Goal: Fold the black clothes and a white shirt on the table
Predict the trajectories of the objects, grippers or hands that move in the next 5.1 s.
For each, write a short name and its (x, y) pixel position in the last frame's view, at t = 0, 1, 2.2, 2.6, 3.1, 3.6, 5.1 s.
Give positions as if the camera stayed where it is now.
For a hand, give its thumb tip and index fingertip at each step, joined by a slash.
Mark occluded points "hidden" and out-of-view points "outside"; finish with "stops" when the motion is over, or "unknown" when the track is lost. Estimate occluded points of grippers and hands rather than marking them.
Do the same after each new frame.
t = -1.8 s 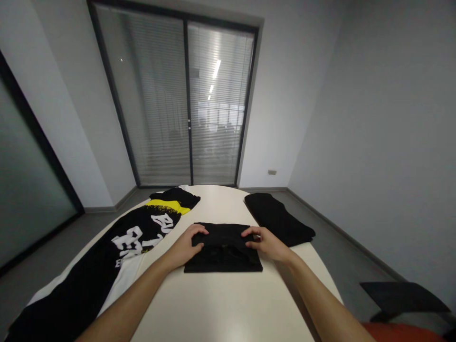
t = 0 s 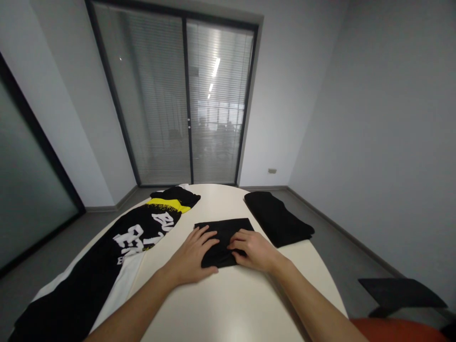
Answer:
plain black shirt: (224, 242) (225, 247) (233, 243) (233, 243) (237, 245) (238, 247) (274, 217)
left hand: (215, 272)/(222, 243) (211, 255)/(219, 243) (231, 301)/(249, 274) (229, 273)/(241, 257) (230, 282)/(241, 256) (231, 279)/(241, 253) (217, 249)/(214, 235)
right hand: (235, 254)/(227, 252) (235, 267)/(228, 232) (240, 235)/(237, 225) (240, 240)/(242, 226) (246, 233)/(254, 244) (248, 230)/(249, 228) (279, 200)/(278, 199)

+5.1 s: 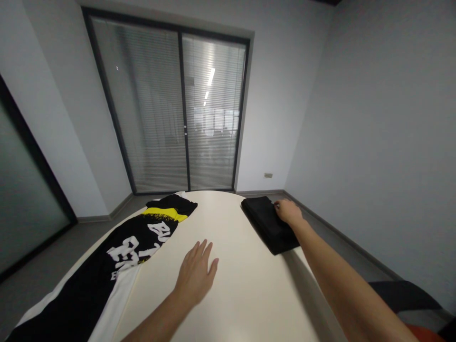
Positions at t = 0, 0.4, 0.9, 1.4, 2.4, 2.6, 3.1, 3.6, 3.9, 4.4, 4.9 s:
black printed T-shirt: (110, 262) (110, 262) (110, 262) (110, 262) (109, 267) (115, 264) (122, 261) (129, 261) (132, 263) (139, 266) (147, 266)
left hand: (215, 259)/(211, 244) (215, 260)/(211, 245) (214, 259)/(211, 245) (184, 242)/(177, 234) (175, 237)/(170, 228) (188, 241)/(190, 238) (197, 248)/(197, 239) (212, 267)/(219, 267) (209, 261)/(218, 254) (207, 263)/(210, 254) (207, 264)/(210, 249)
right hand: (274, 206)/(274, 204) (262, 228)/(258, 210) (253, 227)/(256, 212) (224, 239)/(224, 234) (225, 240)/(226, 233) (226, 240)/(226, 233) (226, 240)/(226, 232) (216, 250)/(210, 245) (226, 237)/(224, 238) (233, 241)/(227, 229) (231, 237)/(227, 238)

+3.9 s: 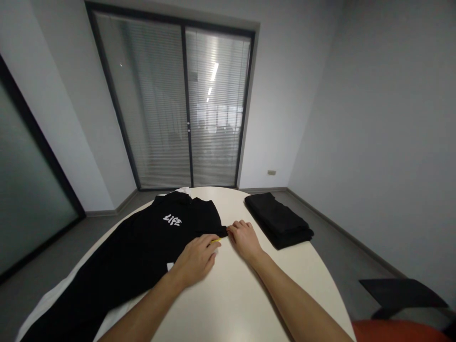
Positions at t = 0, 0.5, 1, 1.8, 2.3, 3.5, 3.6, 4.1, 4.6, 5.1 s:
black printed T-shirt: (141, 252) (148, 255) (155, 255) (172, 252) (176, 250) (191, 253) (192, 253) (198, 263) stops
left hand: (213, 253)/(222, 247) (211, 255)/(214, 247) (212, 256)/(215, 242) (209, 243)/(208, 239) (201, 243)/(197, 229) (235, 298)/(236, 289) (237, 318)/(237, 298) outside outside/(251, 338) (252, 327)/(254, 292)
right hand: (230, 231)/(228, 232) (236, 235)/(230, 224) (235, 232)/(231, 232) (239, 236)/(234, 236) (242, 240)/(235, 233) (251, 242)/(248, 244) (249, 245)/(249, 243) (252, 257)/(249, 254) (249, 240)/(249, 236) (237, 245)/(236, 235)

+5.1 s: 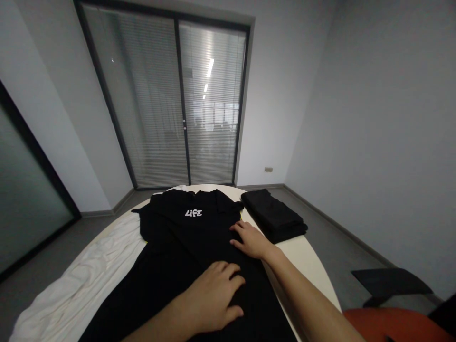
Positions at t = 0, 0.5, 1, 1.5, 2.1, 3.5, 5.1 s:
black printed T-shirt: (191, 258) (190, 256) (190, 256) (190, 251) (192, 245) (196, 249) (195, 261)
left hand: (246, 320)/(248, 286) (248, 322)/(242, 268) (243, 300)/(243, 268) (240, 300)/(242, 267) (240, 300)/(243, 265) (260, 317)/(272, 304) (162, 223)/(161, 217)
right hand: (232, 241)/(231, 232) (231, 230)/(232, 225) (233, 223)/(227, 219) (229, 205)/(229, 200) (240, 195)/(238, 180) (249, 191)/(249, 187) (197, 255)/(199, 251)

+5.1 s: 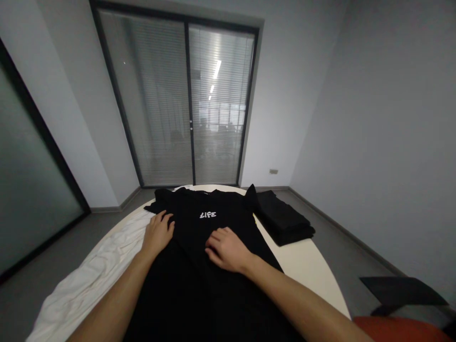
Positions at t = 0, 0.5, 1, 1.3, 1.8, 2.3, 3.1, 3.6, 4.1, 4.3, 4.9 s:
left hand: (172, 221)/(171, 215) (163, 213)/(162, 208) (154, 209)/(146, 204) (156, 207)/(150, 205) (147, 205)/(148, 209) (154, 198)/(153, 201) (171, 208)/(177, 193) (185, 221)/(187, 213) (167, 217)/(167, 210) (165, 216)/(166, 211) (205, 232)/(204, 221)
right hand: (207, 252)/(208, 248) outside outside outside/(155, 329) outside/(158, 330) outside/(159, 328) outside outside (180, 339)/(157, 340) outside/(156, 341) (198, 274)/(203, 269)

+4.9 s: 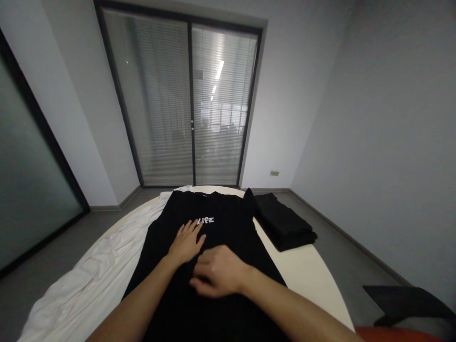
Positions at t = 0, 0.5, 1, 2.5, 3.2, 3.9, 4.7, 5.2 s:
left hand: (203, 236)/(202, 224) (206, 237)/(203, 223) (207, 236)/(205, 223) (207, 236)/(204, 223) (207, 236)/(204, 223) (207, 236)/(204, 223) (207, 237)/(206, 226) (169, 217)/(163, 211)
right hand: (194, 281)/(199, 276) (249, 198)/(257, 199) (256, 197)/(255, 192) (240, 211)/(240, 207) (240, 212)/(245, 209) (230, 210)/(234, 206) (229, 222)/(230, 216) (224, 226)/(226, 221)

